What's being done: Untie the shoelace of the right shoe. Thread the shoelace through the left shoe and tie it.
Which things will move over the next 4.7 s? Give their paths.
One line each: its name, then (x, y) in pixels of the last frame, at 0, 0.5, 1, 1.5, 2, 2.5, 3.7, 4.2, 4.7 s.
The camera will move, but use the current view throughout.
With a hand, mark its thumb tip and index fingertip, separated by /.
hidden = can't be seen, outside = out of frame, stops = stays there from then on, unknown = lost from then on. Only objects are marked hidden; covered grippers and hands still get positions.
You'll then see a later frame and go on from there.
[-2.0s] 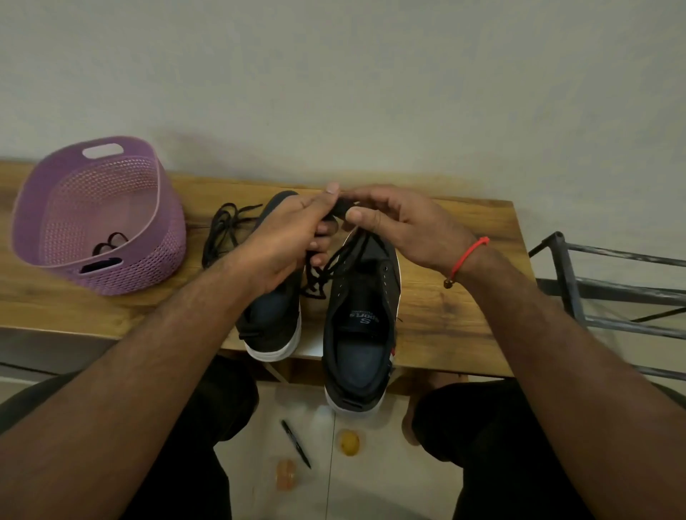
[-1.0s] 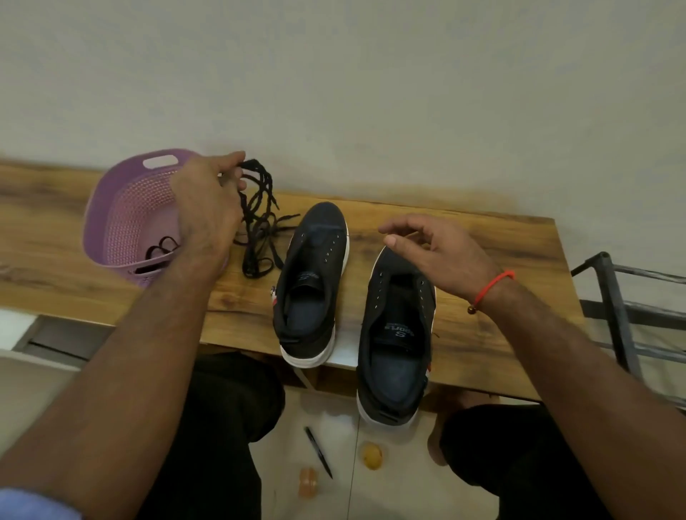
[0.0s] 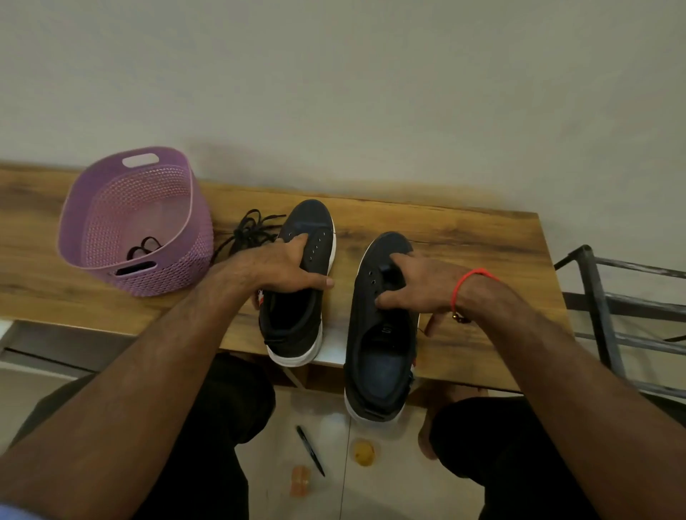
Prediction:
black shoelace: (144, 248) (144, 248) (144, 248) (144, 248) (148, 249) (141, 240) (293, 212) (492, 244) (410, 258)
black sneaker with white sole: (298, 283) (314, 281) (316, 284) (310, 303) stops
black sneaker with white sole: (382, 326) (392, 319) (420, 292) (405, 299) stops
left hand: (333, 283)/(309, 239) (349, 280)/(325, 225) (362, 267)/(327, 225) (176, 192)/(164, 170) (43, 200)/(40, 157) (35, 188)/(23, 146) (258, 133)/(272, 123) (464, 220)/(521, 215) (405, 208)/(447, 211)
right hand: (373, 302)/(389, 266) (423, 280)/(400, 275) (445, 252)/(424, 229) (318, 222)/(302, 210) (130, 218)/(134, 215) (111, 210)/(132, 214) (370, 157)/(345, 151) unknown

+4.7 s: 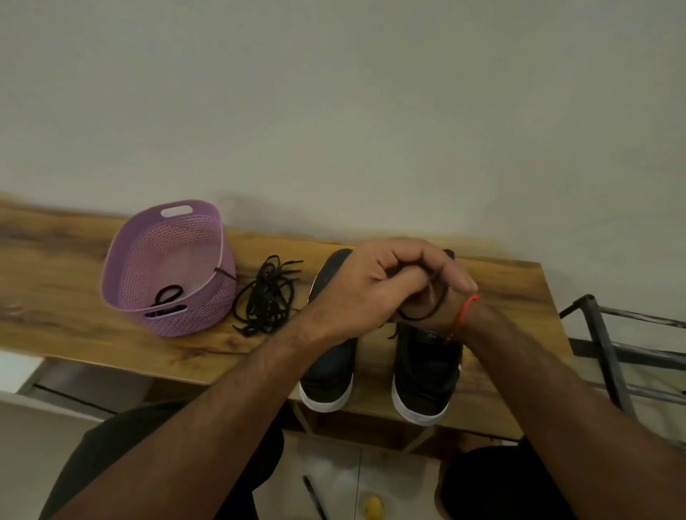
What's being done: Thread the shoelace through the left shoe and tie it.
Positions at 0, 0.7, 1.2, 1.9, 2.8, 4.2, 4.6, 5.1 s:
black shoelace: (423, 311) (417, 220) (362, 278) (403, 280) (410, 279) (379, 270) stops
black sneaker with white sole: (330, 348) (330, 348) (334, 332) (379, 345) (379, 345) (375, 357) stops
left hand: (418, 267)/(455, 272) (298, 232)/(304, 263) (342, 295)/(332, 286) (354, 269)/(361, 290) (346, 271)/(358, 259) (338, 315)/(351, 308) (339, 317)/(351, 306) (352, 301)/(348, 299)
right hand: (380, 262)/(372, 300) (457, 206)/(454, 180) (367, 307)/(365, 276) (428, 266)/(421, 241) (435, 254)/(428, 247) (355, 306)/(357, 305) stops

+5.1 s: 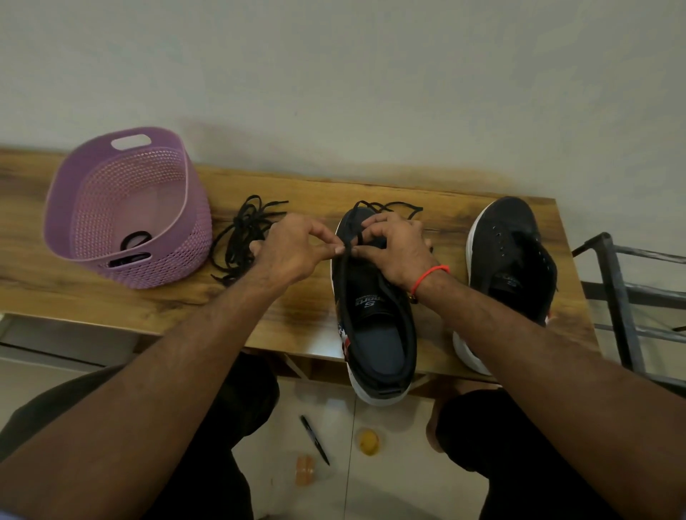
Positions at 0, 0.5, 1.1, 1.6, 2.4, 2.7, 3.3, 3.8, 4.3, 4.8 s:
black shoelace: (381, 208) (383, 209) (382, 209) (381, 208) (322, 275) (327, 281) (365, 233) (390, 216) (393, 210) (330, 200)
left hand: (344, 244)/(340, 242) (343, 251)/(341, 249) (345, 254)/(342, 251) (340, 252)/(338, 240) (320, 246)/(312, 217) (342, 254)/(335, 252) (348, 256)/(344, 249) (350, 258)/(346, 249) (317, 235)/(310, 203) (304, 175)/(315, 185)
right hand: (346, 249)/(353, 245) (344, 251)/(352, 251) (344, 250)/(346, 248) (350, 248)/(353, 241) (357, 245)/(354, 232) (365, 247)/(358, 232) (369, 249)/(360, 235) (409, 196)/(381, 178) (424, 158)/(415, 155) (401, 190)/(395, 189)

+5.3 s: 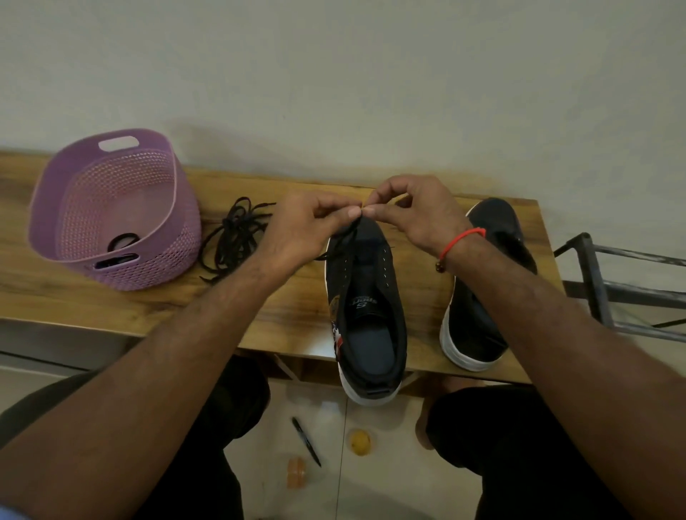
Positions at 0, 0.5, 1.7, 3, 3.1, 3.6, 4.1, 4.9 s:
black shoelace: (345, 231) (348, 236) (377, 250) (402, 243) (389, 256) (380, 253) (369, 256) (355, 254)
left hand: (359, 210)/(364, 201) (357, 225)/(358, 222) (372, 258)/(371, 236) (351, 280)/(312, 204) (349, 280)/(312, 205) (344, 278)/(317, 212) (338, 266)/(326, 245) (324, 239)/(319, 252)
right hand: (365, 208)/(369, 206) (363, 239)/(391, 254) (383, 249)/(385, 252) (427, 232)/(434, 213) (384, 262)/(381, 242) (385, 253)/(385, 241) (380, 258)/(381, 252) (382, 240)/(391, 247)

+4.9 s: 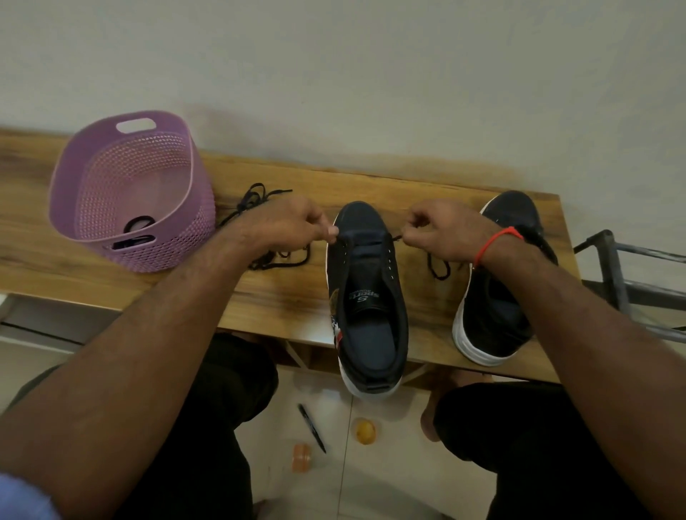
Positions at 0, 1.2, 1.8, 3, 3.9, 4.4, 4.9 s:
black shoelace: (370, 243) (389, 167) outside outside hidden (435, 242) (409, 235)
left hand: (340, 227)/(334, 240) (259, 3)/(373, 71) unknown
right hand: (399, 230)/(407, 237) (484, 20)/(417, 96) unknown

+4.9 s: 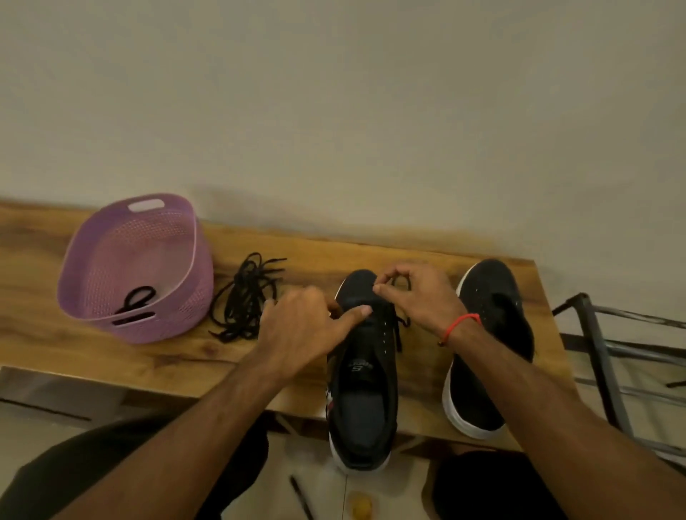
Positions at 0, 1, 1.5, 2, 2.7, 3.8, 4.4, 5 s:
black shoelace: (394, 308) (339, 320) (336, 321) (321, 310) (328, 291) (312, 337) (315, 336) (382, 314)
left hand: (368, 307)/(339, 316) (332, 313)/(340, 316) (338, 309)/(342, 316) (313, 261)/(312, 267) (325, 242)/(338, 247) (292, 321)/(306, 306) (302, 318)/(302, 313) (379, 311)/(379, 308)
right hand: (372, 287)/(374, 288) (344, 322)/(348, 322) (343, 319)/(347, 316) (343, 306)/(345, 308) (335, 284)/(338, 271) (356, 277)/(351, 282) (362, 297)/(388, 306) (380, 316)/(388, 326)

